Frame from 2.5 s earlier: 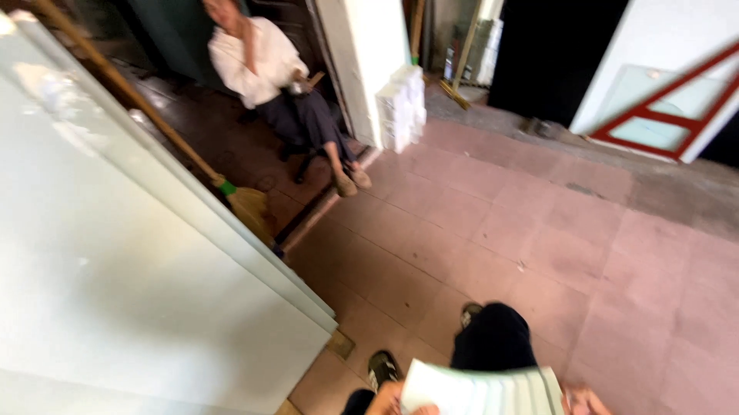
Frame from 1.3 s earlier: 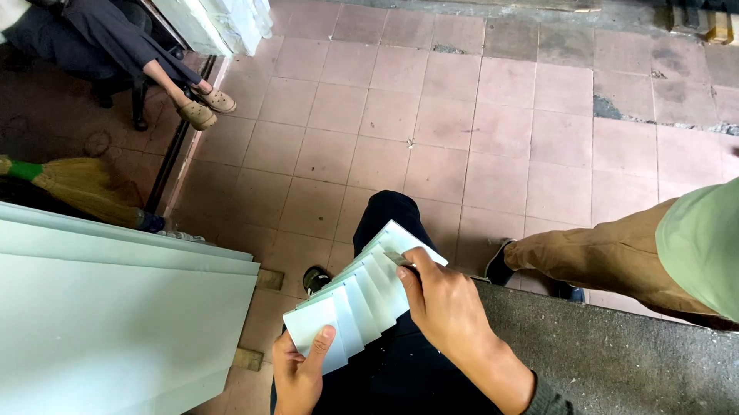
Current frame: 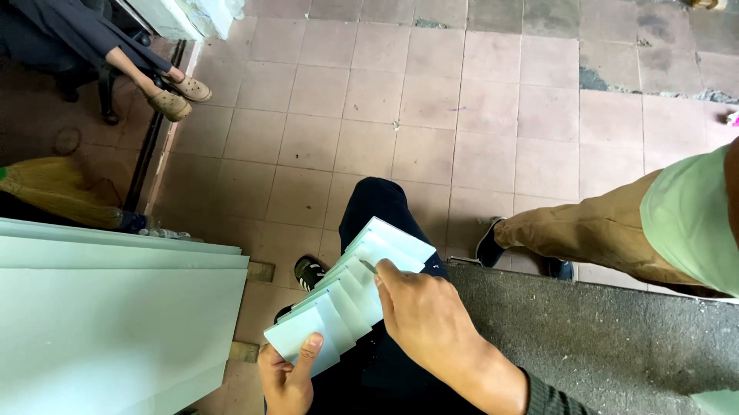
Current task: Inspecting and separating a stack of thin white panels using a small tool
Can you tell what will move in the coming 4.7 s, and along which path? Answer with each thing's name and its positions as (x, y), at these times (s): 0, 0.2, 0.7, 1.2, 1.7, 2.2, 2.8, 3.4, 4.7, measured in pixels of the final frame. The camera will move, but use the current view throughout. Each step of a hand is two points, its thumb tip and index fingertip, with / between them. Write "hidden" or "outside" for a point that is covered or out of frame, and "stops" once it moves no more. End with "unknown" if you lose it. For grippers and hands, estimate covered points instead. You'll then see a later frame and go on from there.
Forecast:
fanned stack of pale green-white glass panels: (346, 294) (345, 296) (342, 303) (343, 302) (341, 302) (341, 309) (357, 333) (387, 335) (375, 333)
thin metal blade: (371, 267) (380, 277) (370, 277) (387, 267) (378, 282) (374, 280) (403, 312) (425, 327) (419, 339)
left hand: (316, 336)/(319, 343) (312, 336)/(314, 339) (309, 348)/(299, 369) (308, 342)/(309, 347) (308, 343)/(306, 357) (307, 358)/(283, 374) (335, 384)/(320, 353) (351, 394)/(352, 357) (350, 390)/(337, 352)
right hand: (380, 282)/(388, 285) (392, 290)/(402, 300) (380, 292)/(389, 299) (399, 280)/(409, 291) (388, 293)/(390, 291) (388, 294)/(395, 297) (411, 312)/(434, 347) (430, 328)/(464, 357) (425, 342)/(465, 382)

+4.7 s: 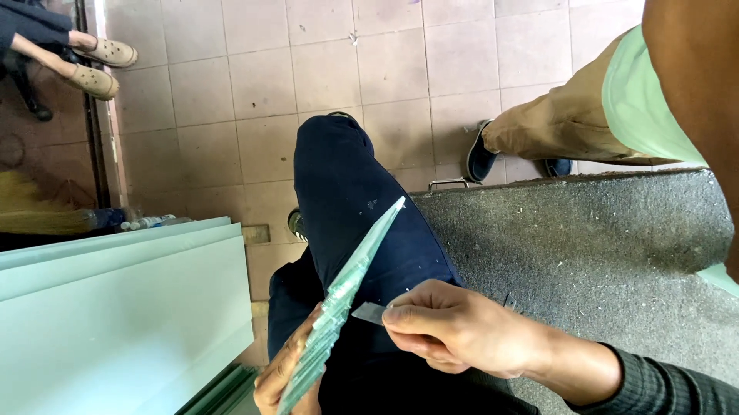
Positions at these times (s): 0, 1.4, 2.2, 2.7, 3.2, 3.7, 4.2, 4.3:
fanned stack of pale green-white glass panels: (341, 300) (326, 292) (327, 297) (339, 303) stops
thin metal blade: (371, 312) (361, 269) (358, 279) (374, 293) (373, 296) (379, 291) (369, 302) (369, 303)
left hand: (325, 362)/(299, 333) (305, 349)/(288, 323) (307, 352)/(290, 326) (311, 366)/(308, 335) (311, 367)/(308, 333) (306, 375)/(310, 333) (307, 367)/(307, 333) (312, 361)/(307, 331)
right hand: (379, 314)/(427, 349) (375, 271)/(397, 279) (368, 282)/(394, 310) (381, 293)/(417, 319) (379, 297)/(414, 323) (388, 290)/(424, 317) (378, 303)/(415, 327) (378, 304)/(416, 330)

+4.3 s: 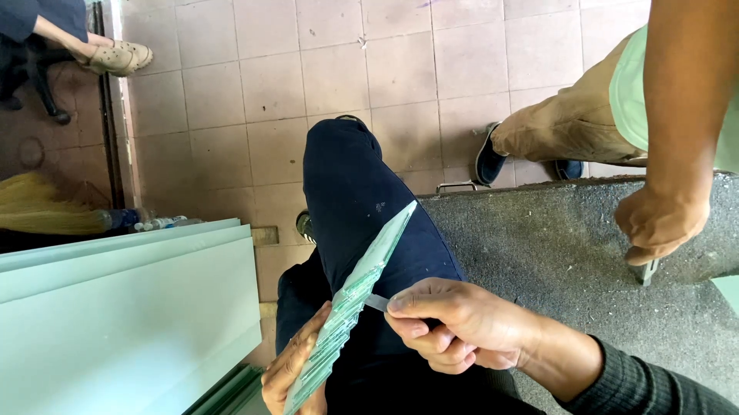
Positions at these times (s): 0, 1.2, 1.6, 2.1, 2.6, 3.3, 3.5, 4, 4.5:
fanned stack of pale green-white glass panels: (349, 303) (345, 306) (345, 305) (345, 306) (335, 292) (368, 279) (376, 277) (367, 272) (368, 267)
thin metal blade: (378, 303) (412, 274) (407, 271) (406, 268) (501, 201) (527, 183) (458, 206) (418, 265) (406, 280)
left hand: (321, 360)/(317, 330) (323, 355)/(314, 328) (325, 355)/(319, 326) (325, 358)/(319, 330) (316, 350)/(297, 320) (314, 299)/(318, 278) (322, 295)/(331, 277) (318, 274)/(328, 257) (323, 256)/(323, 251)
right hand: (386, 304)/(424, 330) (384, 292)/(387, 299) (368, 291)/(380, 302) (373, 290)/(380, 299) (477, 222)/(483, 244) (515, 214)/(509, 224) (470, 215)/(456, 237) (436, 266)/(414, 259) (409, 271)/(415, 280)

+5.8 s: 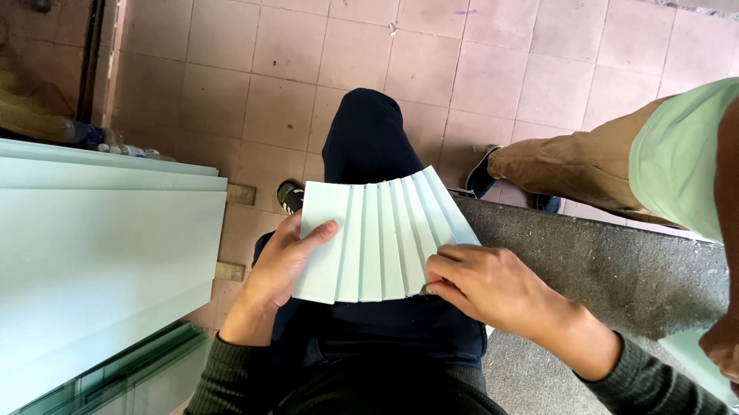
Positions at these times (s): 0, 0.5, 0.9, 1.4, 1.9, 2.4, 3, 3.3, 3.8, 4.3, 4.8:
thin metal blade: (425, 289) (415, 253) (410, 245) (412, 242) (419, 269) (421, 276) (395, 188) (401, 188) (402, 187) (440, 169) (458, 225)
left hand: (342, 221)/(337, 217) (341, 222)/(335, 219) (341, 221)/(337, 217) (344, 219)/(338, 217) (344, 219)/(338, 217) (343, 217)/(338, 217) (343, 219)/(338, 216) (343, 222)/(340, 218) (342, 222)/(339, 219) (346, 222)/(344, 214) (342, 221)/(324, 203)
right hand: (434, 285)/(443, 286) (424, 249)/(431, 252) (418, 238)/(424, 246) (417, 238)/(419, 237) (425, 263)/(425, 266) (427, 270)/(435, 276) (403, 188)/(417, 188) (408, 186)/(420, 188) (410, 187)/(422, 188) (449, 172)/(448, 174) (464, 194)/(454, 212)

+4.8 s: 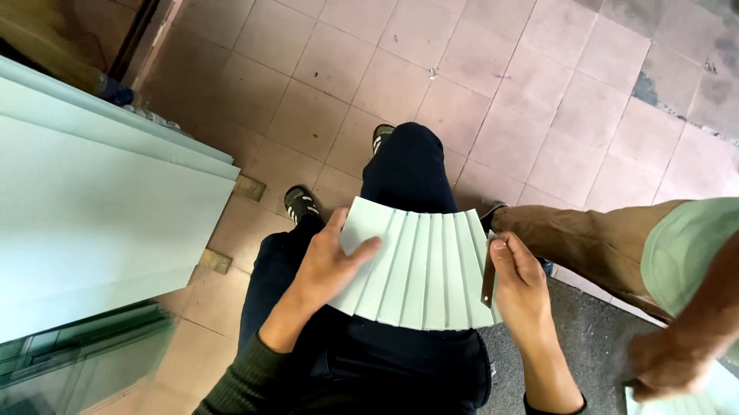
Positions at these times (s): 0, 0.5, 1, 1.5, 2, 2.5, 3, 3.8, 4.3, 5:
fanned stack of pale green-white glass panels: (416, 269) (417, 268) (408, 259) (367, 256) (401, 306) (402, 282) stops
thin metal blade: (488, 272) (486, 275) (496, 275) (472, 325) (492, 265) (472, 230) (477, 235) (472, 247) (476, 234) (474, 234)
left hand: (385, 242)/(363, 220) (363, 218)/(352, 206) (248, 264)/(358, 233) (305, 231)/(323, 198) (390, 249)/(391, 240) (417, 226)/(413, 222) (416, 225)/(412, 222) (416, 225)/(405, 220) (412, 227)/(404, 222) (410, 225)/(405, 222)
right hand: (501, 244)/(486, 259) (496, 245)/(488, 268) (508, 252)/(497, 244) (492, 304)/(482, 295) (490, 246)/(483, 246) (478, 229)/(485, 242) (485, 235)/(476, 240) (477, 245)/(481, 259) (483, 231)/(486, 247) (481, 232)/(474, 236)

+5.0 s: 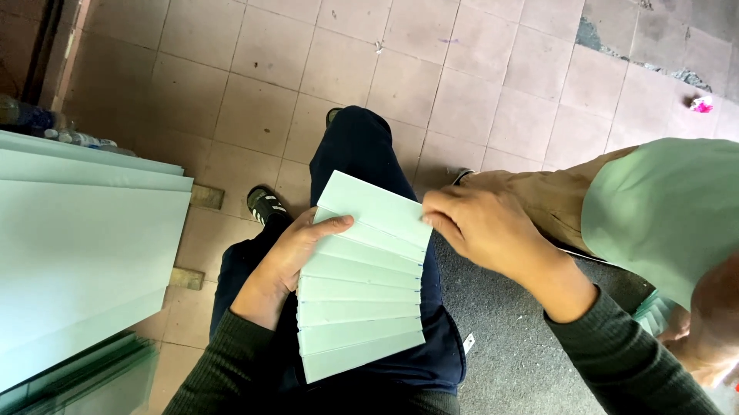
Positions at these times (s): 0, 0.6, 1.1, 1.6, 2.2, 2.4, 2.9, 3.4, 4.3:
right hand: (431, 215)/(426, 220) (432, 217)/(428, 219) (434, 212)/(432, 220) (433, 226)/(431, 232) (436, 218)/(448, 228) (434, 209)/(435, 220) (429, 215)/(427, 228) (424, 220)/(434, 234) (436, 213)/(430, 219)

